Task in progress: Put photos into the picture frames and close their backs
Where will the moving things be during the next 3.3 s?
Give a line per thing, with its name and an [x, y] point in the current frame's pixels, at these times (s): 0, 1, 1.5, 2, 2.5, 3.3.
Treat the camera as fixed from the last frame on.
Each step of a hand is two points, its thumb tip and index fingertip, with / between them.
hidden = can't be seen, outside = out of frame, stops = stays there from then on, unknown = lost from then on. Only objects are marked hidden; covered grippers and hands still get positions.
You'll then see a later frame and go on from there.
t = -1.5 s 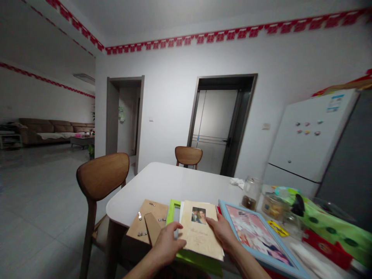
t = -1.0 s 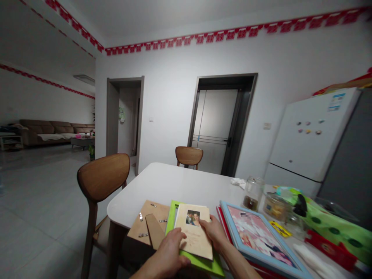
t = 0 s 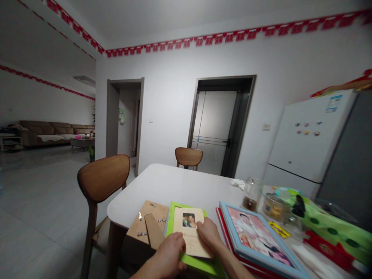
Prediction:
green picture frame: [194, 239] [194, 239] [194, 239] [194, 239] [194, 239] [189, 232]
brown backing board with stand: [149, 225] [149, 225] [149, 225] [151, 222] [175, 218] [187, 230]
photo with cream backing paper: [191, 230] [194, 226] [192, 227] [189, 223] [189, 223] hidden
left hand: [185, 271]/[186, 254] [184, 260]/[190, 260] [177, 261]/[186, 255] [136, 243]/[143, 220] [168, 240]/[169, 219] [186, 264]/[183, 252]
right hand: [200, 222]/[197, 221] [200, 221]/[200, 222] [201, 230]/[200, 227] [150, 240]/[154, 227] [184, 233]/[180, 224] [210, 241]/[205, 230]

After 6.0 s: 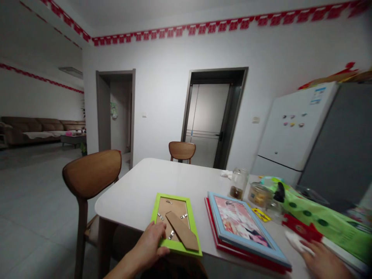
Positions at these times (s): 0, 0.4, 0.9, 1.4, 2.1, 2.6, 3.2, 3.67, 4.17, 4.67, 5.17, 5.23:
green picture frame: [175, 222] [174, 224] [172, 224] [172, 223] [170, 225] [169, 226] [168, 232] [173, 232] [186, 203] [247, 213] [240, 218] [236, 216]
brown backing board with stand: [176, 221] [173, 221] [173, 223] [171, 221] [170, 218] [173, 219] [171, 233] [173, 228] hidden hidden hidden hidden
photo with cream backing paper: hidden hidden hidden hidden hidden hidden hidden hidden [190, 195] [246, 212] [240, 216] [236, 214]
stack of blue and red picture frames: [242, 225] [242, 225] [242, 225] [242, 225] [242, 225] [242, 225] [242, 225] [242, 225] [242, 225] [242, 225] [243, 244] [238, 241]
white tissue: [299, 243] [307, 250] stops
left hand: [167, 250]/[168, 237] [168, 253]/[166, 241] [167, 254]/[164, 240] [166, 253]/[163, 240] [165, 256]/[162, 243] [165, 260]/[162, 245] [164, 273]/[164, 252] [170, 278]/[175, 249] [189, 207]/[184, 199] [231, 221]/[225, 208] [224, 237]/[222, 224] [218, 237]/[216, 222]
right hand: [304, 245]/[298, 243] [190, 227]/[185, 223] [186, 216]/[183, 218] [178, 224]/[175, 222] [163, 223]/[160, 223] [161, 219]/[158, 220] [171, 205]/[172, 207] [177, 200]/[178, 204] [191, 212]/[187, 206] [264, 216]/[258, 212] [267, 233]/[264, 243] [259, 233]/[256, 242]

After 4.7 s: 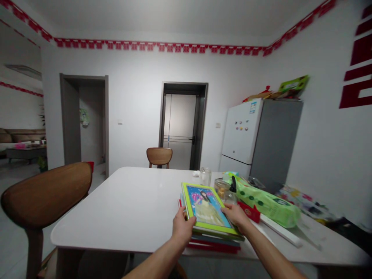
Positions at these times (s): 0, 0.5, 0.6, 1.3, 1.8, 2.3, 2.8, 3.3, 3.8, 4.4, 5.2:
green picture frame: [208, 208] [203, 214] [200, 213] [159, 187] [150, 193] [150, 193] [150, 193] [159, 184] [159, 191] [173, 226] [161, 239]
brown backing board with stand: hidden hidden hidden hidden hidden hidden hidden hidden hidden [165, 225] [162, 237]
photo with cream backing paper: [207, 207] [204, 212] [201, 211] [159, 186] [157, 188] [158, 186] [159, 185] [159, 184] [158, 191] hidden hidden
stack of blue and red picture frames: [212, 239] [205, 237] [202, 236] [159, 198] [159, 189] stops
left hand: [195, 219]/[191, 207] [191, 235]/[189, 223] [186, 236]/[185, 222] [144, 204]/[141, 193] [163, 173]/[155, 152] [151, 166]/[157, 175] [146, 168]/[155, 184] [154, 201]/[155, 206] [155, 198]/[157, 197] [163, 251]/[170, 230] [156, 275]/[163, 253]
right hand: [221, 208]/[218, 205] [223, 223]/[222, 232] [218, 223]/[217, 232] [173, 189]/[174, 189] [165, 170]/[173, 152] [170, 171]/[163, 177] [162, 171]/[158, 187] [162, 201]/[160, 192] [157, 207]/[157, 201] [180, 214]/[174, 207] [180, 238]/[178, 227]

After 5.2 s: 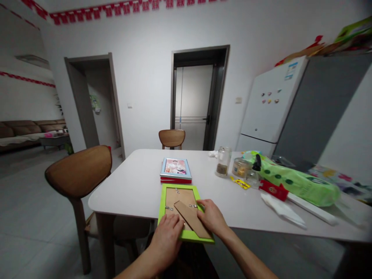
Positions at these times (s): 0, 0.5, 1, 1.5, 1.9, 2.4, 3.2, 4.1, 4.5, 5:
brown backing board with stand: [183, 209] [178, 210] [174, 209] [173, 206] [175, 205] [172, 209] [174, 209] [156, 199] [137, 203] [129, 205]
photo with cream backing paper: hidden hidden hidden hidden hidden hidden hidden [185, 191] [185, 191] [182, 203]
left hand: [180, 238]/[185, 222] [174, 243]/[173, 223] [173, 242]/[171, 228] [171, 240]/[169, 227] [171, 239]/[169, 227] [171, 241]/[168, 227] [170, 240]/[168, 226] [150, 201]/[147, 189] [127, 203]/[128, 196] [185, 223]/[181, 202]
right hand: [200, 210]/[197, 201] [194, 201]/[193, 201] [185, 225]/[179, 224] [179, 222]/[177, 222] [168, 205]/[166, 206] [175, 192]/[176, 193] [177, 197]/[178, 191] [166, 199]/[166, 194] [196, 205]/[197, 195] [198, 198]/[201, 189]

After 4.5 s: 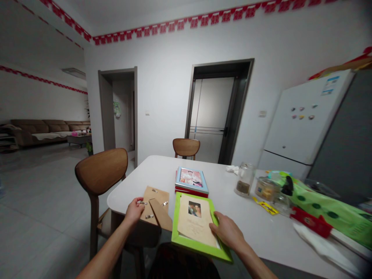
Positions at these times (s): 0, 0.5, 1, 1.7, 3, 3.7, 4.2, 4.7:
green picture frame: [198, 224] [201, 222] [205, 220] [210, 226] stops
photo with cream backing paper: [196, 220] [200, 216] [181, 204] [179, 215] [197, 202] [208, 218] [204, 218] [201, 219]
left hand: [144, 206]/[145, 199] [204, 238]/[199, 215] [174, 213]/[175, 195] [165, 228]/[164, 215] [190, 207]/[191, 203] [199, 252]/[201, 233] [196, 251]/[199, 240] [146, 232]/[154, 211]
right hand: [214, 221]/[215, 211] [218, 214]/[220, 205] [221, 215]/[224, 205] [228, 224]/[228, 218] [208, 208]/[207, 204] [218, 213]/[210, 211] [212, 212]/[216, 216] [204, 211]/[206, 208]

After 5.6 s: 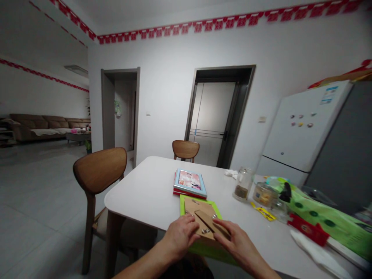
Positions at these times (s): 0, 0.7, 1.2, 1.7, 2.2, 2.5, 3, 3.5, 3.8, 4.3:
green picture frame: [202, 225] [199, 222] [200, 223] [201, 224] [199, 223] [198, 224] [196, 222] [194, 231] stops
brown backing board with stand: [201, 219] [197, 220] [198, 220] [197, 223] [196, 221] [196, 222] [195, 217] [193, 232] stops
left hand: [197, 233]/[200, 231] [195, 254]/[191, 238] [192, 251]/[190, 236] [191, 254]/[189, 235] [191, 252]/[188, 233] [190, 253]/[188, 236] [187, 254]/[187, 237] [188, 270]/[186, 242] [188, 275]/[187, 245] [187, 275]/[187, 249]
right hand: [213, 231]/[210, 220] [208, 234]/[204, 229] [200, 254]/[194, 239] [207, 222]/[206, 219] [209, 220]/[207, 224] [210, 221]/[207, 223] [185, 220]/[179, 221] [191, 209]/[190, 212] [190, 207]/[192, 210] [190, 205]/[191, 207]

